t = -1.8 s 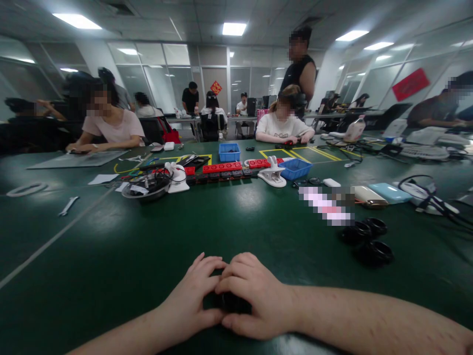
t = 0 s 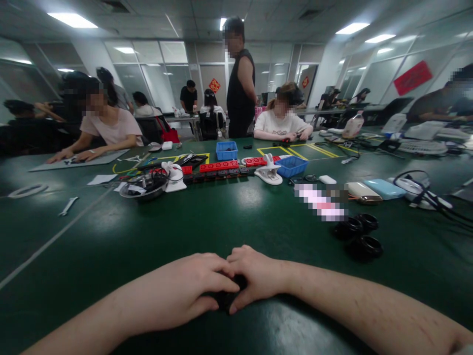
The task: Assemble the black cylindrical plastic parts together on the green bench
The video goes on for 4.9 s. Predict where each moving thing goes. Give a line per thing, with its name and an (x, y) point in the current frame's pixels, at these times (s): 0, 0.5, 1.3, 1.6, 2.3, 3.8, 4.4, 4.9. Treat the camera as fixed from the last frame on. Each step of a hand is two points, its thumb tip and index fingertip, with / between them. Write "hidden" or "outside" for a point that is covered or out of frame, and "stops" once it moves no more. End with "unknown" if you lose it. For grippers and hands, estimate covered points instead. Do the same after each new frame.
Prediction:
black cylindrical plastic assembly: (229, 293) (231, 286) (231, 289) (233, 284) (236, 285) (236, 284) (232, 289) (233, 287)
left hand: (216, 304)/(245, 304) (235, 305)/(226, 281) (228, 314)/(234, 289) (244, 299)/(223, 275) (230, 308)/(225, 284) (230, 290)/(222, 285) (219, 288)/(245, 304) (228, 301)/(228, 284)

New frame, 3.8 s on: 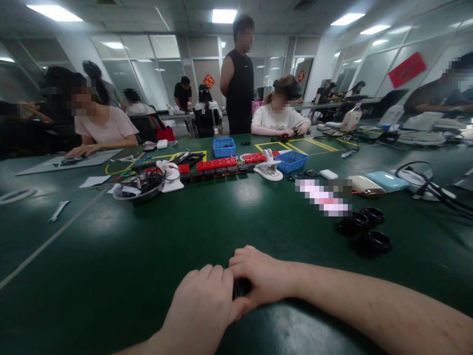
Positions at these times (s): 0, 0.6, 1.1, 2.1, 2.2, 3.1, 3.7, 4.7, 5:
left hand: (233, 295)/(224, 290) (222, 296)/(251, 313) (232, 307)/(231, 288) (229, 312)/(236, 306) (232, 315)/(232, 299) (231, 314)/(234, 295) (222, 306)/(250, 314) (242, 300)/(225, 284) (217, 296)/(248, 306)

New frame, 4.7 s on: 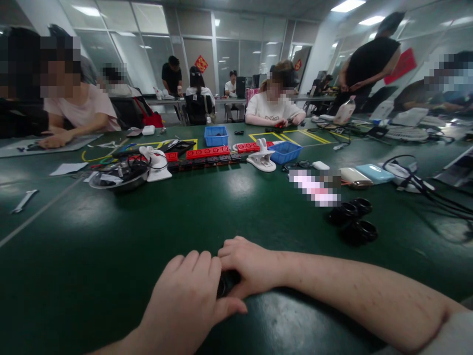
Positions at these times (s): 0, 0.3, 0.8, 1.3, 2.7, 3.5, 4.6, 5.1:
left hand: (232, 292)/(215, 276) (205, 290)/(238, 300) (208, 297)/(226, 291) (227, 286)/(214, 284) (215, 298)/(220, 292) (213, 285)/(236, 291) (220, 288)/(230, 280) (211, 304)/(220, 290)

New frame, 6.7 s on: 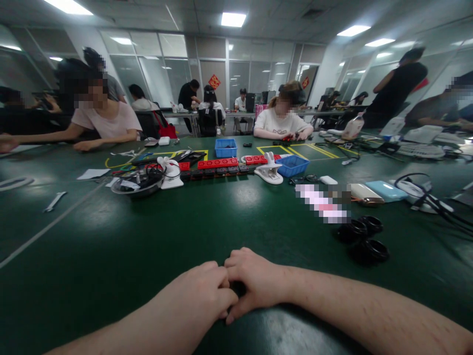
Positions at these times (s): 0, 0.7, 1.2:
left hand: (222, 308)/(233, 313) (244, 297)/(224, 280) (214, 300)/(235, 314)

